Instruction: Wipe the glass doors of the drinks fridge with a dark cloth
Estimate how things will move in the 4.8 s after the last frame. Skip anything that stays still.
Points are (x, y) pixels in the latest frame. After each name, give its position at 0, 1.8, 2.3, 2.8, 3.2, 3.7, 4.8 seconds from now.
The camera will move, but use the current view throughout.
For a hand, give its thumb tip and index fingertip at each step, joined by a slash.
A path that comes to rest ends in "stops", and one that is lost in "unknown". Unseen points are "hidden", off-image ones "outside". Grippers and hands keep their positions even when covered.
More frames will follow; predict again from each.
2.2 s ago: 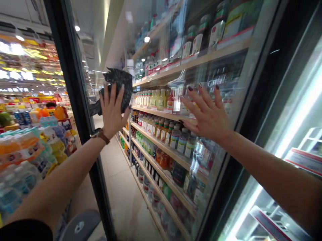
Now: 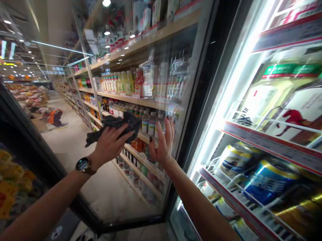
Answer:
dark cloth: (120, 127) (166, 110) (163, 105) (141, 91) (108, 152) (91, 123) outside
left hand: (122, 139)/(132, 132) (114, 151)/(116, 139) (116, 155)/(117, 142) (95, 159)/(91, 145) (78, 157)/(73, 143) (55, 127)/(34, 109) (54, 101)/(19, 69)
right hand: (151, 140)/(154, 126) (162, 125)/(162, 114) (150, 116)/(147, 101) (130, 104)/(118, 89) (104, 156)/(90, 156) (71, 117)/(66, 116) (45, 11)/outside

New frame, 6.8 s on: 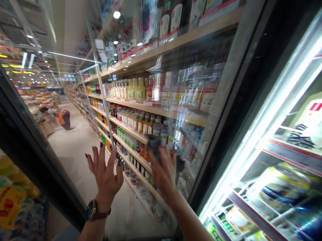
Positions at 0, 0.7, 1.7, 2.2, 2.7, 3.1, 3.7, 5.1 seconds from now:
dark cloth: (162, 153) (140, 149) (174, 172) (174, 171) (131, 171) (107, 157) (108, 155) (142, 172)
right hand: (154, 162)/(149, 150) (138, 164)/(131, 152) (167, 175)/(164, 164) (169, 174)/(167, 163) (126, 180)/(119, 168) (102, 171)/(95, 159) (108, 173)/(107, 160) (179, 172)/(178, 161)

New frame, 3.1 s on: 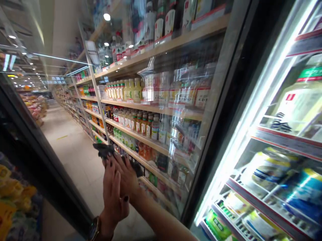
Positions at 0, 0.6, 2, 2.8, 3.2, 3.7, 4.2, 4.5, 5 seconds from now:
dark cloth: (112, 155) (115, 153) (149, 167) (169, 160) (165, 193) (166, 193) (147, 168) (130, 142) (96, 152)
left hand: (125, 192)/(118, 175) (126, 191)/(110, 168) (147, 170)/(153, 159) (156, 164)/(168, 165) (171, 186)/(175, 176) (161, 186)/(171, 185) (140, 174)/(150, 167) (126, 159)/(137, 151) (107, 169)/(105, 156)
right hand: (108, 170)/(101, 158) (115, 171)/(114, 157) (181, 166)/(180, 155) (182, 168)/(180, 158) (182, 168)/(180, 158) (183, 168)/(184, 157) (163, 171)/(164, 160) stops

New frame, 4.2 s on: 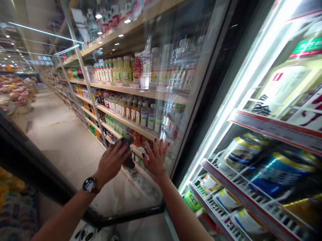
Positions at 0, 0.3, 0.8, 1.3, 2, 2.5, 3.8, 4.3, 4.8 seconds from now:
dark cloth: (126, 151) (106, 124) (68, 134) (82, 162) (97, 130) (128, 118) (123, 143) (102, 140) (91, 154)
left hand: (119, 156)/(129, 150) (102, 141)/(112, 133) (83, 151)/(77, 137) (90, 169)/(84, 158) (108, 140)/(98, 125) (124, 130)/(138, 114) (121, 138)/(137, 134) (92, 133)/(107, 127) (82, 147)/(97, 144)
right hand: (144, 154)/(144, 143) (147, 154)/(145, 144) (146, 155)/(146, 145) (146, 155)/(146, 145) (147, 155)/(146, 145) (147, 155)/(148, 145) (160, 148)/(165, 138) (133, 107)/(133, 81) (134, 111)/(134, 87)

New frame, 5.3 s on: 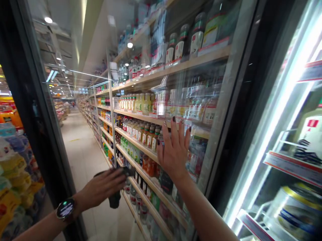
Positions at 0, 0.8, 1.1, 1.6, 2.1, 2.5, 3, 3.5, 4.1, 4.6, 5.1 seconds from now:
dark cloth: (116, 183) (125, 56) (170, 155) (183, 150) (141, 180) (131, 109) (95, 107) (101, 112) (109, 117) (153, 140) (163, 134)
left hand: (110, 176)/(123, 173) (132, 90)/(138, 66) (160, 151)/(180, 157) (171, 151)/(186, 155) (143, 178)/(154, 184) (126, 131)/(136, 121) (101, 134)/(107, 121) unknown
right hand: (159, 143)/(165, 124) (180, 155)/(191, 140) (189, 161)/(209, 148) (192, 169)/(213, 150) (188, 165)/(203, 148) (187, 164)/(201, 148) (186, 163)/(197, 147) (187, 163)/(195, 147) (187, 162)/(194, 147) (144, 168)/(155, 147) (159, 157)/(173, 137)

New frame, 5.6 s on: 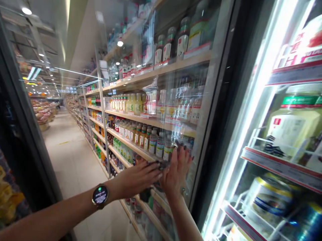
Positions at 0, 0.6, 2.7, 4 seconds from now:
dark cloth: (150, 175) (126, 190) hidden (130, 125)
left hand: (141, 173)/(154, 170) (116, 183)/(133, 182) unknown

